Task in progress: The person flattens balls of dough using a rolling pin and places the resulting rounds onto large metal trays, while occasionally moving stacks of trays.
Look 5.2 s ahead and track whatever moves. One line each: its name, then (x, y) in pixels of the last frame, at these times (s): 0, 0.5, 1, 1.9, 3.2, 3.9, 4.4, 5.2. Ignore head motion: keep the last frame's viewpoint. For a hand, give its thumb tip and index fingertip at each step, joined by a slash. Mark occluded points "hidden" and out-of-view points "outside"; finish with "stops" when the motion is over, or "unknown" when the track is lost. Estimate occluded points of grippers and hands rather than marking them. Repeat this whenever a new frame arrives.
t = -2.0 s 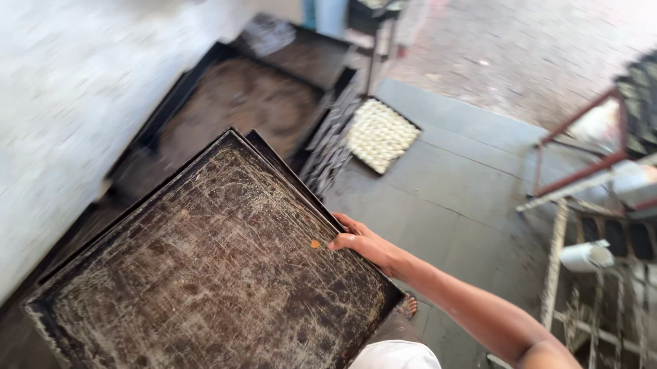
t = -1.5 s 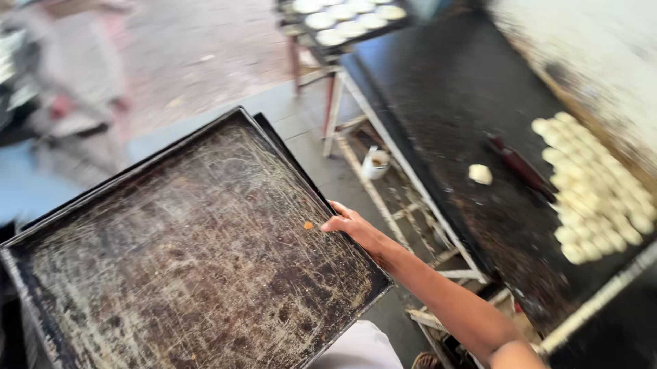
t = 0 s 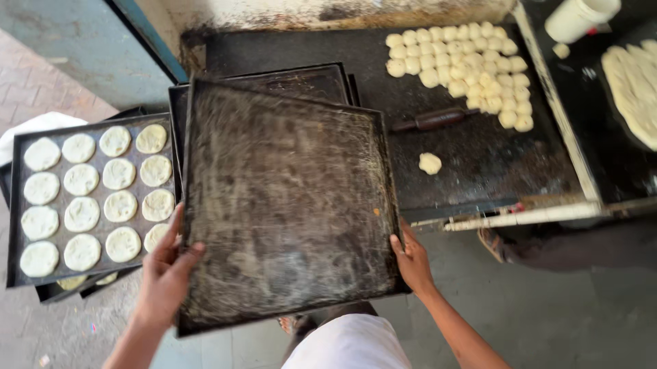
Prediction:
scratched metal baking tray: (289, 210) (586, 269) (303, 163) (254, 157) stops
dark wooden rolling pin: (439, 120) (439, 120) (439, 120) (439, 120) (421, 172) (432, 163) (453, 155) (405, 170)
dough piece: (430, 163) (430, 163) (430, 163) (474, 155) (468, 157) (476, 164) (464, 161) (437, 186)
left hand: (203, 247)/(184, 205) (380, 359)/(435, 328) (215, 208)/(201, 188) (360, 193)/(349, 183) (424, 195)/(407, 177) (440, 174)/(419, 166) (459, 156)/(431, 149) (415, 193)/(398, 182)
right hand: (394, 232)/(404, 211) (553, 262)/(599, 255) (410, 196)/(418, 198) (470, 162)/(468, 143) (466, 161)/(466, 138) (475, 192)/(463, 166) (466, 123)/(460, 121) (431, 173)/(426, 177)

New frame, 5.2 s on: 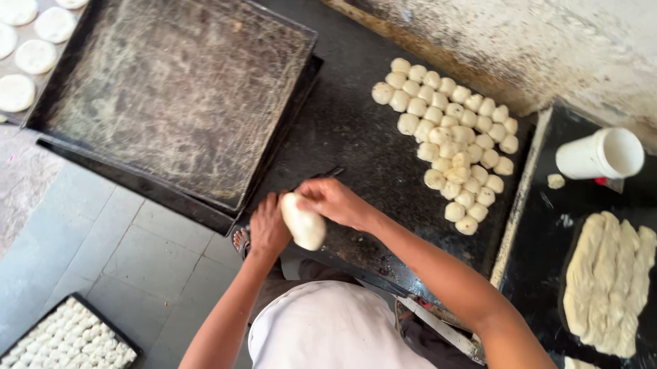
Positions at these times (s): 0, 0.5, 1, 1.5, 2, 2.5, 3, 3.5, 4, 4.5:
dark wooden rolling pin: (303, 189) (300, 193) (304, 200) (309, 199) (312, 203) (317, 206) (345, 236) (326, 224) (316, 206) (308, 191)
dough piece: (303, 221) (212, 179) (222, 183) stops
dough piece: (434, 179) (434, 179) (432, 185) (366, 190) (360, 187) (359, 229) (353, 214) (353, 214) (244, 200) (170, 156)
left hand: (296, 215)/(286, 196) (283, 217)/(281, 200) (296, 216)/(285, 195) (300, 221)/(285, 200) (302, 220)/(287, 200) (313, 218)/(296, 198) (341, 245)/(333, 217) (318, 235)/(312, 210) (298, 210)/(290, 203) (293, 213)/(291, 200)
right hand: (301, 205)/(298, 206) (224, 181)/(214, 181) (442, 189)/(445, 173) (374, 211)/(374, 191) (366, 200)/(360, 185) (327, 257)/(350, 211) (377, 217)/(375, 210) (371, 214)/(379, 203) (249, 190)/(244, 185) (168, 164)/(160, 147)

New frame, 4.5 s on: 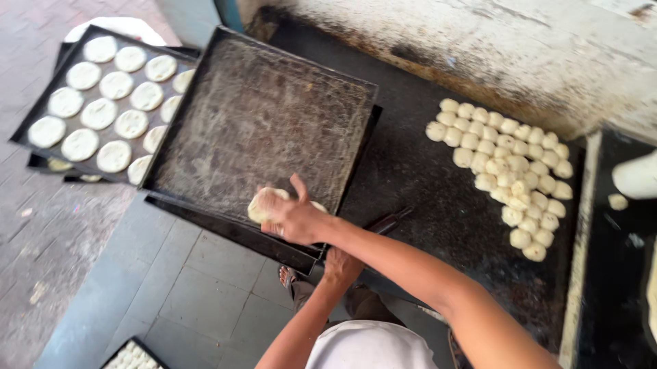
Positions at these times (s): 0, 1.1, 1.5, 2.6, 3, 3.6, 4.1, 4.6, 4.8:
dark wooden rolling pin: (375, 229) (389, 234) (386, 233) (422, 243) (424, 256) (368, 226) (379, 224) (388, 226) (389, 222)
dough piece: hidden (475, 250) (440, 241) (428, 237) (428, 237) (272, 204) (231, 189) stops
dough piece: (520, 239) (520, 239) (520, 239) (520, 239) (520, 239) (520, 239) (520, 239) (533, 244) (441, 234)
left hand: (362, 251)/(358, 238) (388, 252)/(369, 236) (385, 253)/(366, 237) (420, 249)/(399, 229) (422, 266)/(411, 234) (367, 247)/(359, 237) (372, 247)/(364, 224) (383, 245)/(367, 226) (385, 247)/(368, 230)
right hand: (275, 213)/(267, 199) (467, 270)/(481, 242) (447, 260)/(439, 237) (446, 214)/(443, 211) (454, 232)/(450, 225) (299, 211)/(293, 204) (280, 203)/(275, 199) (534, 240)/(537, 229) (466, 261)/(470, 237)

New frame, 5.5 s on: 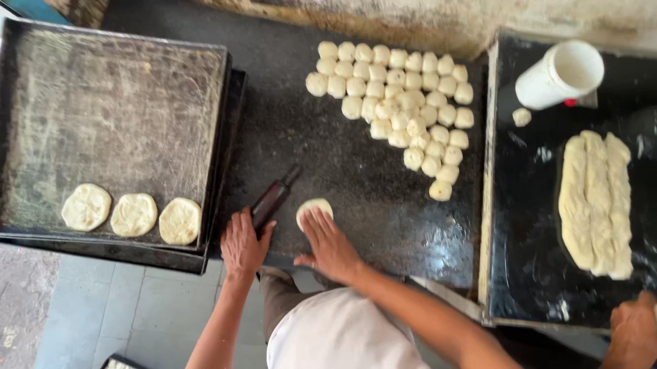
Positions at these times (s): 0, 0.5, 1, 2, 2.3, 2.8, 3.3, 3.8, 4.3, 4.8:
dark wooden rolling pin: (268, 204) (294, 196) (247, 188) (263, 192) (264, 200) (257, 200) (258, 197) (309, 205) (260, 194) (247, 209)
dough piece: (314, 214) (304, 212) (295, 204) (95, 198) (25, 196) stops
dough piece: (440, 191) (440, 191) (440, 191) (440, 191) (442, 187) (325, 183) (310, 210) (316, 210) (306, 205) (155, 170)
left hand: (273, 218)/(248, 206) (291, 202)/(270, 190) (256, 209)/(235, 207) (258, 217)/(245, 206) (260, 216)/(239, 203) (259, 217)/(236, 206) (261, 212)/(237, 201) (307, 215)/(284, 197) (265, 217)/(245, 210) (257, 217)/(238, 205)
right hand: (290, 254)/(299, 205) (315, 165)/(314, 160) (291, 204)/(292, 193) (309, 179)/(310, 168) (426, 185)/(431, 174) (331, 195)/(321, 182) (282, 255)/(294, 205) (323, 164)/(322, 157) (308, 193)/(313, 182) (155, 173)/(173, 175)

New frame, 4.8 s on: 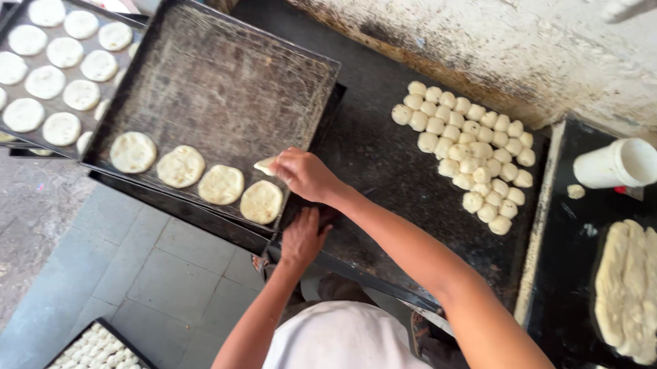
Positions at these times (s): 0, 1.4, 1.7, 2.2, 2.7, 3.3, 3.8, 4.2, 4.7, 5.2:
dark wooden rolling pin: (321, 217) (345, 210) (343, 212) (345, 211) (377, 217) (372, 249) (339, 211) (339, 203) (339, 206) (346, 207)
dough piece: (270, 166) (284, 160) stops
dough piece: hidden (412, 234) (397, 227) (388, 233) (391, 231) (391, 231) (290, 201) (234, 138) (240, 147) (240, 147)
dough piece: (472, 202) (472, 202) (472, 202) (472, 202) (472, 202) (472, 202) (472, 202) (472, 202) (480, 198) (400, 219)
left hand: (328, 227)/(314, 212) (343, 225)/(324, 214) (341, 228)/(322, 215) (341, 230)/(323, 214) (369, 233)/(356, 213) (364, 252)/(361, 228) (331, 230)/(319, 209) (326, 225)/(320, 204) (334, 222)/(317, 203) (343, 226)/(323, 212)
right hand: (274, 169)/(284, 174) (397, 252)/(414, 234) (402, 239)/(393, 221) (387, 240)/(387, 214) (401, 225)/(395, 217) (407, 228)/(412, 216) (295, 196)/(294, 191) (253, 147)/(241, 141) (482, 198)/(499, 187) (406, 232)/(416, 220)

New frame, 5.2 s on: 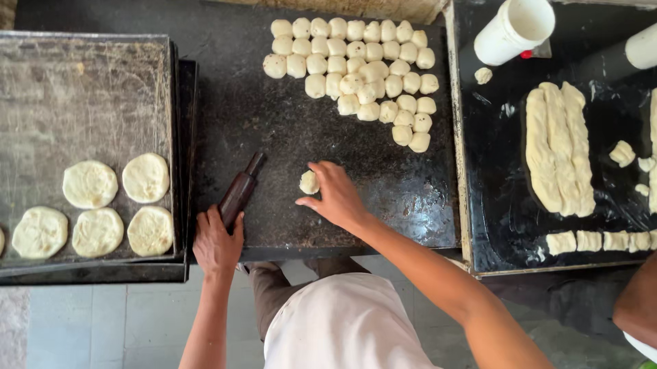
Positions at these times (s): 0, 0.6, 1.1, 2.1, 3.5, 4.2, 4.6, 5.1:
dark wooden rolling pin: (237, 196) (233, 200) (234, 197) (266, 176) (260, 186) (243, 197) (233, 192) (235, 195)
dough piece: (310, 182) (286, 179) (275, 181) (276, 192) outside (23, 173) stops
dough piece: (402, 135) (402, 135) (402, 135) (402, 135) (402, 135) (405, 139) (299, 176) (282, 174)
left hand: (240, 216)/(213, 211) (238, 216)/(213, 211) (240, 214)/(213, 210) (270, 190)/(243, 173) (252, 219)/(246, 200) (242, 215)/(219, 203) (241, 214)/(215, 205) (240, 213)/(213, 206)
right hand: (305, 197)/(312, 181) (296, 184)/(282, 173) (294, 188)/(271, 180) (289, 157)/(287, 153) (37, 177)/(7, 163) (384, 138)/(383, 125) (305, 190)/(293, 170) (288, 186)/(274, 173)

